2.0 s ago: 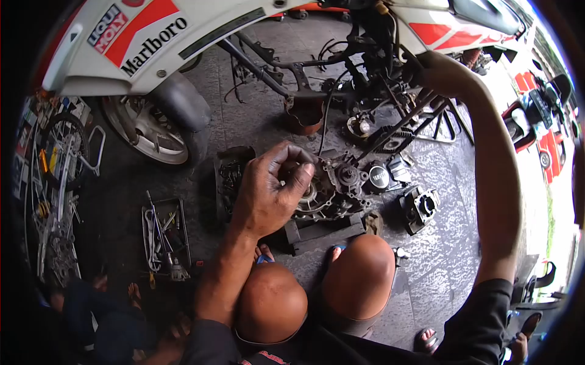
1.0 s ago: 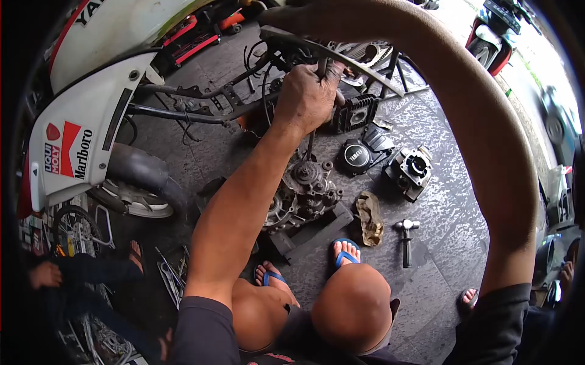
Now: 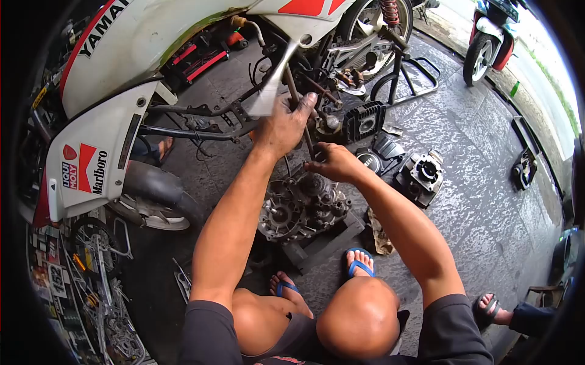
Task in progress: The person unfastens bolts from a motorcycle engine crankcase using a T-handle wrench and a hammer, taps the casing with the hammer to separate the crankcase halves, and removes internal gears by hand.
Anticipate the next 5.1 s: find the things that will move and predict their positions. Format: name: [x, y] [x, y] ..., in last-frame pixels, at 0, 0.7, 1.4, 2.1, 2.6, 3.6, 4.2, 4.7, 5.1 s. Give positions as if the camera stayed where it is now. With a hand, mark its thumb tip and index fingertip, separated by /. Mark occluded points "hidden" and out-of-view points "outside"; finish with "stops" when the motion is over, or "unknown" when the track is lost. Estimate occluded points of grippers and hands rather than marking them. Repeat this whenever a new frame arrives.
T-handle socket wrench: [294, 94] [311, 102] [332, 114] [334, 135] [319, 121] [325, 120] [329, 120] [311, 125] [322, 123]
left hand: [315, 95]/[310, 108] [333, 99]/[326, 119] [351, 113]/[340, 127] [355, 113]/[354, 116] [341, 106]/[337, 121] [328, 123]/[325, 119] [336, 118]/[340, 117] [334, 115]/[326, 131] [339, 121]/[326, 130]
right hand: [308, 163]/[316, 152] [329, 169]/[331, 170] [331, 181]/[336, 181] [340, 103]/[329, 98] [414, 26]/[415, 38] [326, 151]/[323, 146] [333, 152]/[331, 147] [332, 185]/[336, 179] [332, 186]/[336, 185]

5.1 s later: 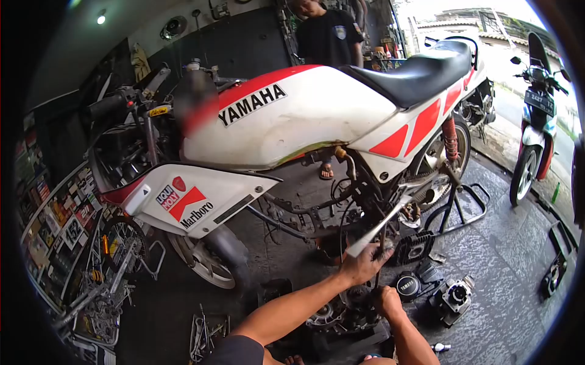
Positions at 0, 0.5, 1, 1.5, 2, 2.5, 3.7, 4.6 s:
T-handle socket wrench: [381, 248] [394, 253] [437, 321] [453, 352] [452, 351] [431, 350] stops
left hand: [393, 250]/[383, 254] [405, 266]/[399, 264] unknown
right hand: [373, 297]/[376, 296] [396, 303]/[396, 305] unknown

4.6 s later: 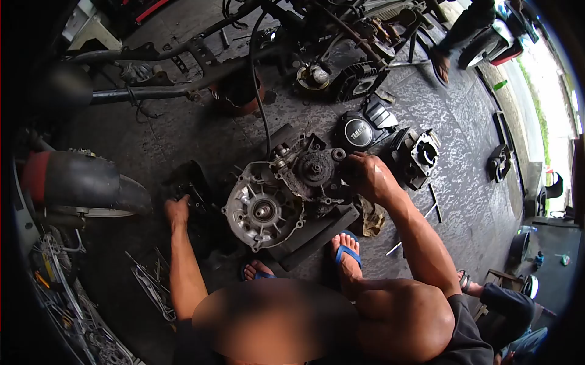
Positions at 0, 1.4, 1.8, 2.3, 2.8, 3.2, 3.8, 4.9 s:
yellow-handled screwdriver: hidden [270, 133] [399, 92] [462, 129] hidden hidden hidden hidden
left hand: [187, 196]/[181, 200] [326, 139]/[323, 139] [442, 153]/[434, 148] [459, 183]/[456, 177] [310, 137]/[328, 137] [315, 140]/[311, 142] [290, 88]/[303, 91] [188, 207]/[181, 208]
right hand: [347, 175]/[344, 169] [263, 278]/[259, 262] [268, 290]/[256, 274] [309, 284]/[294, 273] [393, 166]/[392, 170] [385, 156]/[383, 156] [323, 112]/[318, 96] [423, 216]/[419, 222]

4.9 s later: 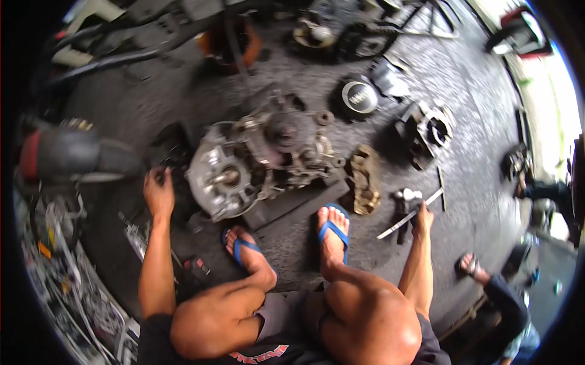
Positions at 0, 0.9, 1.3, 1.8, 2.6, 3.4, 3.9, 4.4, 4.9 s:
T-handle socket wrench: [416, 211] [443, 165] [311, 19] [268, 30] [229, 5] [125, 72] [127, 63] [63, 83] [142, 12]
left hand: [167, 170]/[162, 170] [354, 193]/[348, 169] [271, 110]/[279, 92] [259, 116]/[270, 100] [256, 123]/[262, 108] [268, 52]/[287, 70] [246, 49]/[245, 103] [274, 56]/[264, 95] [277, 67]/[265, 108]

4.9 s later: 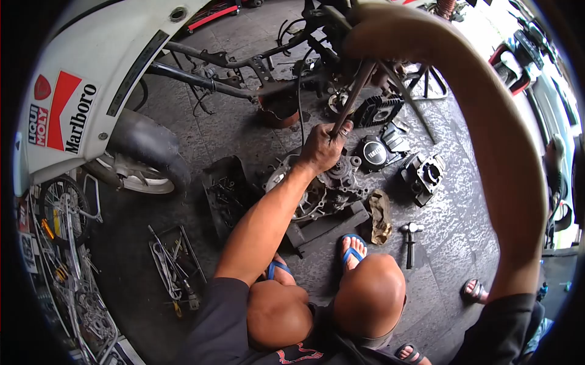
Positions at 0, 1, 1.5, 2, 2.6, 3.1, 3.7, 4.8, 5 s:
T-handle socket wrench: [354, 96] [343, 89] [354, 77] [338, 89] [353, 86] [340, 82] [335, 83] [340, 98] [336, 106]
left hand: [351, 124]/[337, 145] [363, 114]/[351, 128] [368, 104]/[361, 110] [364, 105]/[352, 120] [363, 110]/[355, 123] [360, 110]/[354, 118] [348, 102]/[338, 127] [348, 115]/[332, 139] [348, 116]/[334, 135]
right hand: [340, 45]/[337, 47] [336, 42]/[319, 33] [393, 18]/[364, 22] [314, 38]/[316, 32] [380, 18]/[372, 31] [325, 27]/[326, 17] [341, 19]/[334, 35] [333, 44]/[338, 60] [318, 39]/[307, 27]

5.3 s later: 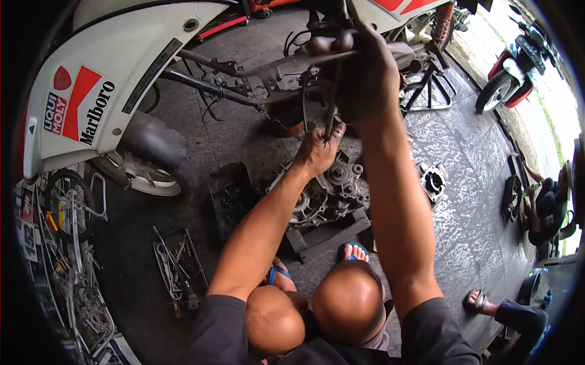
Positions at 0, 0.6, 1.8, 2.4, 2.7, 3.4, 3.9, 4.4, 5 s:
T-handle socket wrench: [333, 102] [325, 105] [339, 95] [362, 98] [423, 115] [425, 161] [428, 167] [419, 130] [395, 144]
left hand: [340, 130]/[332, 142] [337, 131]/[330, 136] [327, 159]/[325, 147] [323, 163]/[326, 154] [353, 174]/[356, 169] [314, 148]/[316, 144] [342, 146]/[343, 140] [399, 147]/[394, 147] [424, 126]/[422, 125]
right hand: [358, 27]/[328, 40] [342, 39]/[314, 37] [320, 125]/[324, 121] [337, 148]/[336, 148] [369, 167]/[366, 166] [372, 181]/[369, 177] [370, 188]/[368, 183] [380, 179]/[379, 165] [412, 107]/[393, 72]

